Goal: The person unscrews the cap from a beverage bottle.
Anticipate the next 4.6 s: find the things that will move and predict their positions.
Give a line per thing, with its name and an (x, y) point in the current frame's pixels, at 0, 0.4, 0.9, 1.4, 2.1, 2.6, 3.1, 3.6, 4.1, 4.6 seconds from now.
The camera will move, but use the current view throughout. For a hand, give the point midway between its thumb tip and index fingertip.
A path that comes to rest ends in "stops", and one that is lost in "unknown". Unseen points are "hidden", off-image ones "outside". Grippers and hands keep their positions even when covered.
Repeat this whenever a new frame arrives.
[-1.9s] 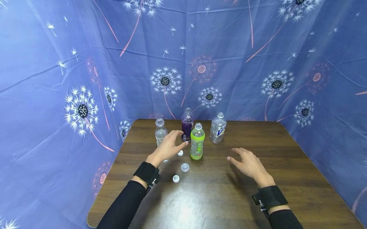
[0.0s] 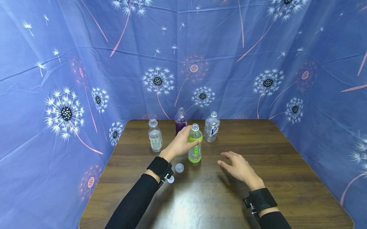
green-labeled plastic bottle: (195, 144) (195, 154) (195, 168) (192, 175) stops
white bottle cap with printed top: (171, 179) (171, 179) (171, 179) (171, 179) (171, 179) (171, 179) (171, 179) (170, 177) (171, 174) (174, 160)
left hand: (199, 136) (200, 145) (201, 160) (197, 167) (194, 169) (181, 170) (172, 178) (171, 181) (173, 177) (176, 162)
right hand: (222, 160) (219, 160) (215, 161) (211, 162) (204, 163) (202, 162) (204, 164) (205, 165) (205, 162) (200, 162)

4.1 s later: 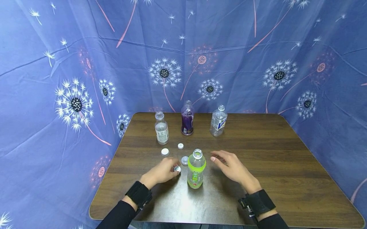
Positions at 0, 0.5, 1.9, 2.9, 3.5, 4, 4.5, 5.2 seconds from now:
white bottle cap with printed top: (177, 169) (181, 154) (198, 153) stops
left hand: (180, 172) (183, 157) (202, 156) (205, 160) (208, 159) (203, 158) (201, 159) (203, 157)
right hand: (212, 158) (208, 157) (198, 163) stops

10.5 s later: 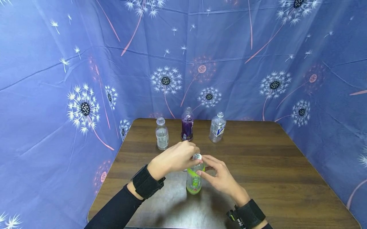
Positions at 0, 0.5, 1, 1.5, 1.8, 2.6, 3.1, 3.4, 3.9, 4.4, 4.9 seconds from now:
green-labeled plastic bottle: (195, 176) (195, 174) (204, 165) (223, 154) (231, 153) (248, 149) stops
white bottle cap with printed top: (197, 156) (198, 156) (211, 147) (231, 138) (238, 137) (256, 133) stops
left hand: (200, 163) (200, 160) (192, 162) (180, 166) (179, 167) (167, 166) (166, 161) (164, 161) (162, 154) (159, 140) (158, 128)
right hand: (198, 166) (197, 168) (209, 158) (229, 148) (238, 146) (256, 141) (258, 141) (257, 140) (262, 138) (243, 150) (230, 159)

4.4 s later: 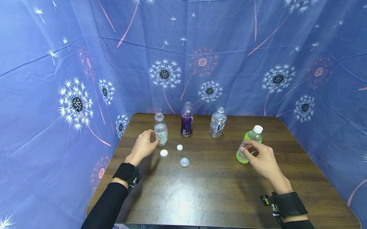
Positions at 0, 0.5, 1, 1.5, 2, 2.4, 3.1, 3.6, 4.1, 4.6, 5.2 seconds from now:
clear bottle with pale label: (161, 130) (161, 130) (161, 130) (161, 131) (170, 140) (181, 152) (188, 171) (185, 175) stops
left hand: (157, 137) (157, 125) (161, 126) (161, 127) (173, 135) (184, 149) (191, 169) (189, 172) stops
right hand: (245, 147) (231, 157) (231, 159) (229, 159) (226, 161) (222, 162) (210, 161) (200, 156) (186, 152) (172, 151) (164, 154)

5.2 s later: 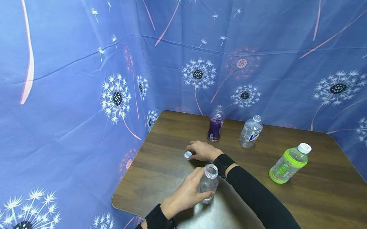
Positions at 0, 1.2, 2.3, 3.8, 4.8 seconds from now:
clear bottle with pale label: (208, 184) (208, 184) (221, 183) stops
wide plain white bottle cap: (188, 155) (195, 145) (231, 164) (226, 168) (226, 170)
left hand: (214, 183) (215, 184) (227, 182) stops
right hand: (188, 156) (194, 147) (230, 166) (222, 171) (222, 173)

